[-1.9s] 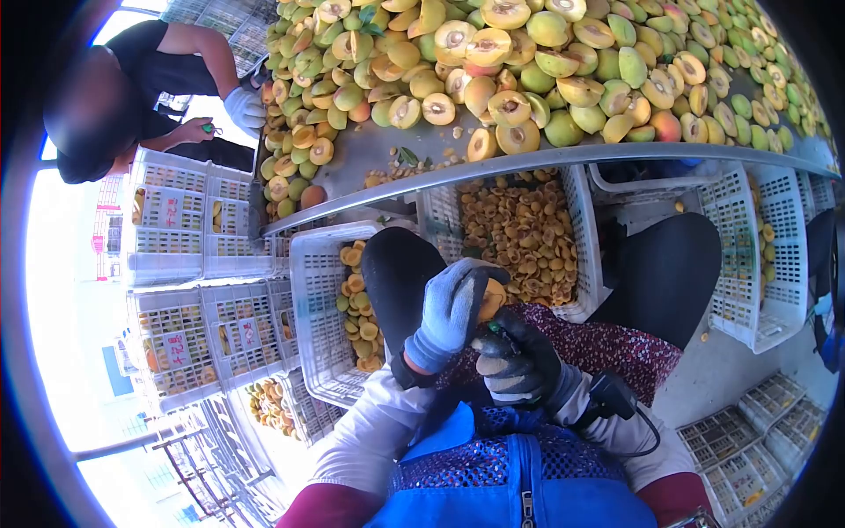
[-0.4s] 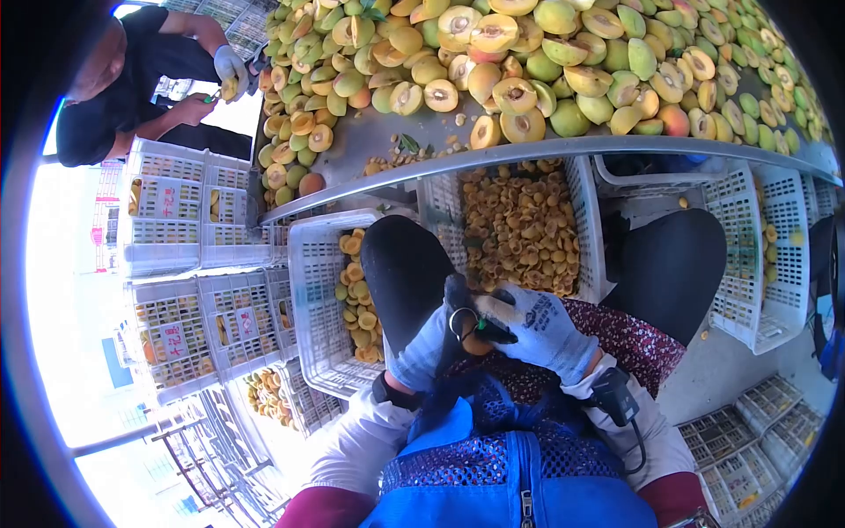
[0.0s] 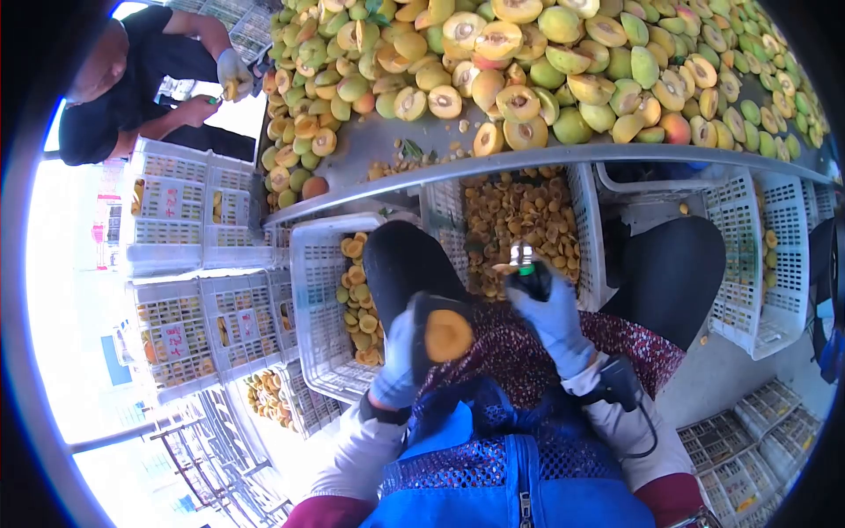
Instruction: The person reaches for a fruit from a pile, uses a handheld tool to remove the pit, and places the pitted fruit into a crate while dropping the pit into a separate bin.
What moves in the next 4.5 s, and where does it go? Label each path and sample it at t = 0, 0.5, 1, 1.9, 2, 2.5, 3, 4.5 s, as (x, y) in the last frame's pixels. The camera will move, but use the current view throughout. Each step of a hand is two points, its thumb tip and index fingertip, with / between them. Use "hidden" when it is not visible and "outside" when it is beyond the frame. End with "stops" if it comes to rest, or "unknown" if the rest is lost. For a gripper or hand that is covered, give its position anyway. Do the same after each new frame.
green-handled pitting tool: (526, 269) (519, 257) (525, 252) (504, 312) (505, 312) (506, 319) (506, 330) (502, 339)
yellow fruit half: (411, 103) (411, 103) (468, 183) (496, 285) (496, 282) (502, 298) (501, 307) (506, 312)
left hand: (417, 301)/(448, 308) (403, 117)/(385, 104) (475, 171)/(457, 145) (482, 272)/(487, 256) (488, 277)/(487, 253) (502, 284)/(507, 276) (504, 296)/(508, 288) (501, 300)/(514, 284)
right hand: (506, 292)/(509, 278) (518, 277)/(517, 257) (527, 268)/(521, 248) (500, 333)/(498, 303) (502, 332)/(496, 307) (505, 334)/(495, 317) (507, 339)/(497, 328) (515, 336)/(503, 369)

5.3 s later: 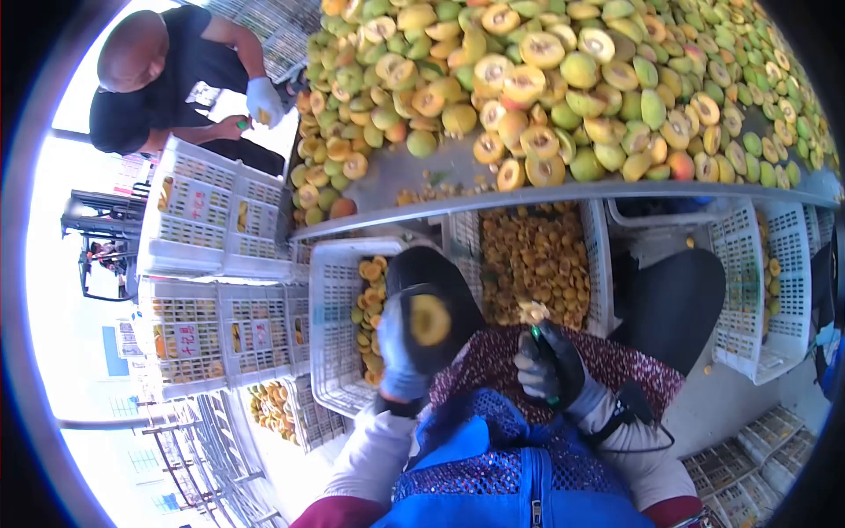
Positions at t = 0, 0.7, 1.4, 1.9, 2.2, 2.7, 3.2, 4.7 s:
green-handled pitting tool: (536, 333) (533, 301) (529, 295) (516, 299) (524, 293) (531, 294) (509, 284) (530, 342)
pair of green and yellow fruit halves: hidden (330, 142) (349, 189) hidden hidden hidden hidden hidden
yellow-orange fruit half: hidden hidden hidden (318, 171) (318, 171) (324, 207) (474, 267) (490, 314)
left hand: (427, 307)/(427, 293) (348, 142)/(321, 140) (315, 164)/(354, 159) (327, 234)/(314, 230) (357, 177)/(346, 156) (328, 198)/(321, 195) (482, 258)/(487, 252) (489, 308)/(488, 294)
right hand: (545, 324)/(528, 355) (538, 301)/(519, 315) (537, 295)/(521, 310) (520, 304)/(507, 313) (526, 300)/(515, 305) (533, 301)/(522, 306) (519, 279)/(501, 296) (532, 329)/(525, 360)

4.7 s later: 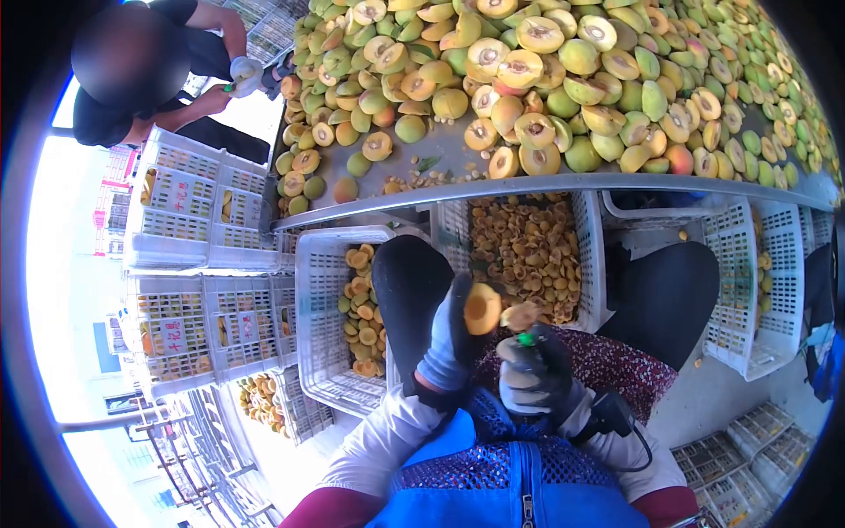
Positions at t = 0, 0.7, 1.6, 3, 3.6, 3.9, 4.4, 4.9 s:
green-handled pitting tool: (524, 339) (513, 281) (503, 320) (519, 273) (491, 248) (498, 269) (509, 287) (496, 318)
yellow fruit half: (378, 147) (403, 137) (513, 287) hidden hidden hidden hidden hidden
yellow fruit half: (306, 161) (306, 161) (306, 161) (404, 190) (460, 248) (467, 258) (471, 285) (483, 300)
left hand: (480, 303)/(479, 288) (413, 143)/(401, 130) (502, 271)/(511, 258) (393, 158)/(411, 159) (449, 198)/(478, 203) (484, 245)/(490, 228) (476, 270)/(489, 252) (487, 290)/(491, 276)
right hand: (526, 325)/(518, 359) (527, 287)/(503, 297) (513, 324)/(496, 317) (529, 268)/(508, 293) (491, 265)/(487, 252) (502, 280)/(485, 269) (507, 310)/(500, 289) (488, 335)/(493, 305)

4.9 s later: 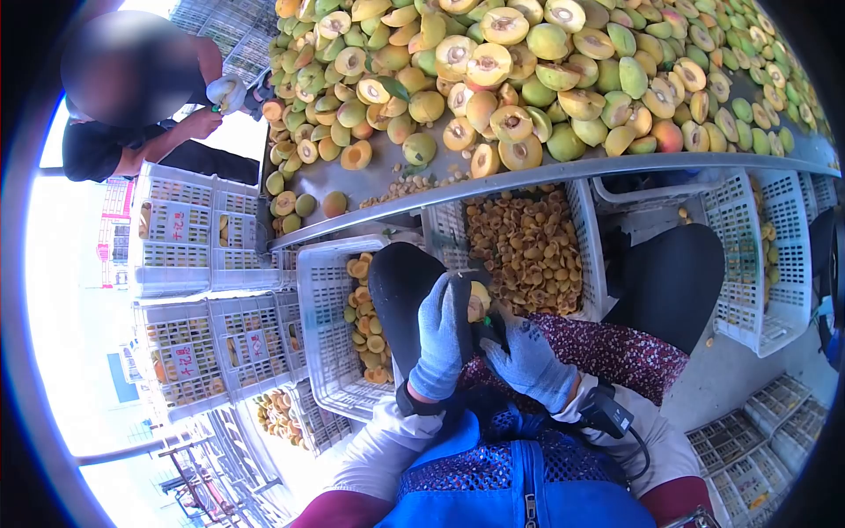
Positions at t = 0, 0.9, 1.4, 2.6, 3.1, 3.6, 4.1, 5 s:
green-handled pitting tool: (486, 321) (487, 300) (507, 270) (444, 270) (504, 276) (499, 273) (467, 250) (486, 296)
green-skinned fruit half: (355, 154) (355, 154) (320, 159) hidden hidden hidden hidden hidden
red-blushed fruit half: (334, 203) (334, 203) (334, 203) (387, 272) hidden hidden hidden hidden
yellow fruit half: (284, 203) (284, 203) (284, 203) (284, 203) (284, 203) (368, 175) (438, 226) (470, 281)
yellow-green fruit half: (305, 205) (305, 205) (305, 205) (305, 205) (305, 205) (391, 187) (417, 178) (417, 178)
left hand: (471, 295)/(475, 279) (339, 231)/(343, 225) (331, 174)/(317, 160) (363, 263)/(381, 245) (287, 217)/(277, 213) (369, 176)/(362, 155) (429, 208)/(429, 192) (472, 276)/(473, 254)
right hand: (479, 339)/(482, 308) (497, 288)/(488, 320) (508, 262)/(499, 291) (451, 287)/(445, 271) (506, 282)/(502, 282) (501, 278)/(497, 281) (475, 261)/(467, 250) (481, 319)/(496, 298)

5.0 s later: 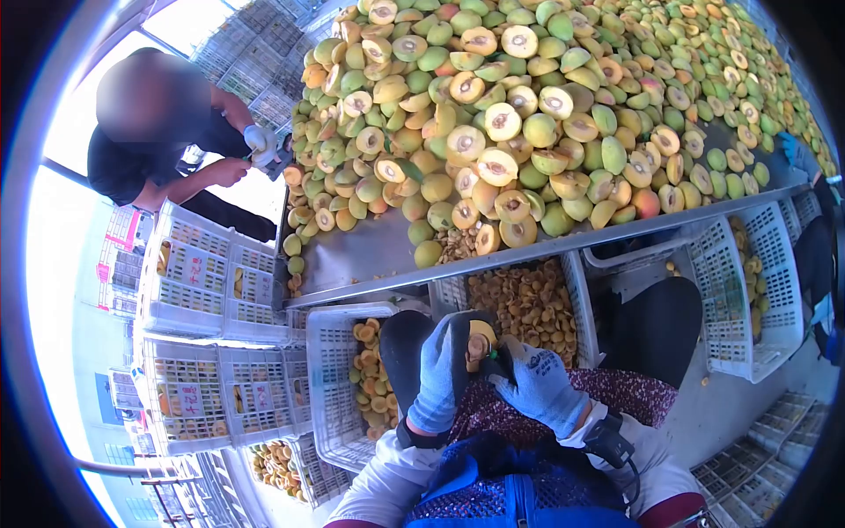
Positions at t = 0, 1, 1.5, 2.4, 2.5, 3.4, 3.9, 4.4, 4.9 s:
green-handled pitting tool: (491, 354) (494, 387) (497, 390) (521, 331) (524, 329) (495, 359) (497, 376) (500, 377) (510, 385)
yellow fruit half: (478, 342) (495, 358) (495, 363) hidden hidden hidden hidden hidden hidden
yellow-green fruit half: (428, 253) (428, 253) (428, 253) (428, 253) (432, 243) (481, 341) (492, 357) (492, 358) (503, 370)
left hand: (481, 337)/(481, 320) (491, 349)/(495, 337) (486, 352)/(495, 343) (427, 252)/(407, 251) (435, 248)/(413, 245) (473, 332)/(474, 313) (487, 350)/(488, 340) (494, 357)/(493, 340) (501, 361)/(509, 348)
right hand: (487, 372)/(500, 355) (506, 376)/(501, 406) (510, 376)/(503, 408) (528, 332)/(512, 352) (529, 331)/(512, 349) (487, 374)/(491, 354) (495, 389)/(487, 383) (506, 374)/(491, 397) (517, 386)/(504, 412)

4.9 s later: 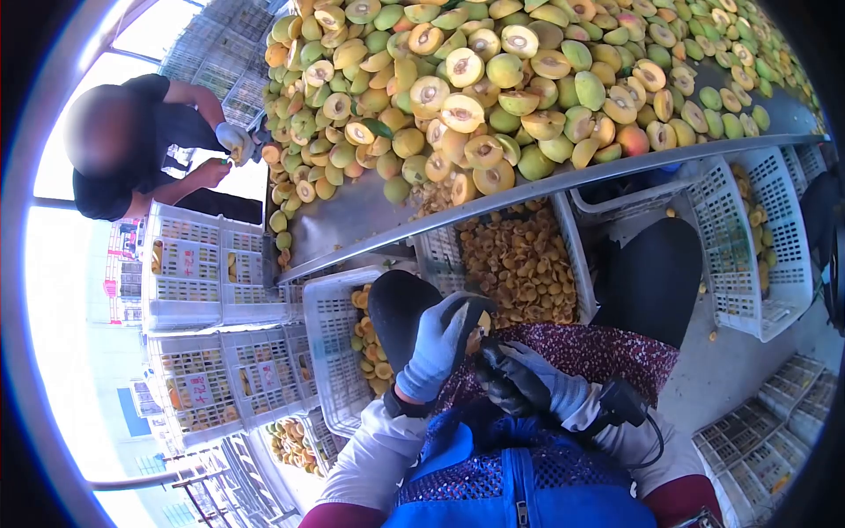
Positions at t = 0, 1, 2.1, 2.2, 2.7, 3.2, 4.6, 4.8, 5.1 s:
green-handled pitting tool: (486, 343) (477, 355) (495, 300) (494, 294) (463, 308) (497, 302) (487, 335) (481, 338) (477, 342)
green fruit half: (396, 189) (396, 189) (396, 184) (390, 185) (440, 299) hidden hidden hidden hidden
pale green fruit half: (415, 169) (415, 169) (415, 169) (415, 169) (415, 169) (415, 169) (479, 319) (482, 314) (478, 320)
left hand: (475, 317)/(484, 303) (473, 333)/(479, 316) (402, 189)/(384, 177) (397, 196)/(389, 180) (422, 285)/(426, 268) (388, 226)/(375, 210) (470, 300)/(476, 295) (469, 302)/(479, 290) (469, 302)/(484, 297)
right hand: (493, 343)/(481, 373) (485, 351)/(480, 386) (502, 297)/(493, 325) (502, 293)/(494, 317) (464, 325)/(466, 304) (497, 319)/(494, 305) (484, 354)/(481, 324) (492, 340)/(477, 358) (489, 332)/(482, 362)

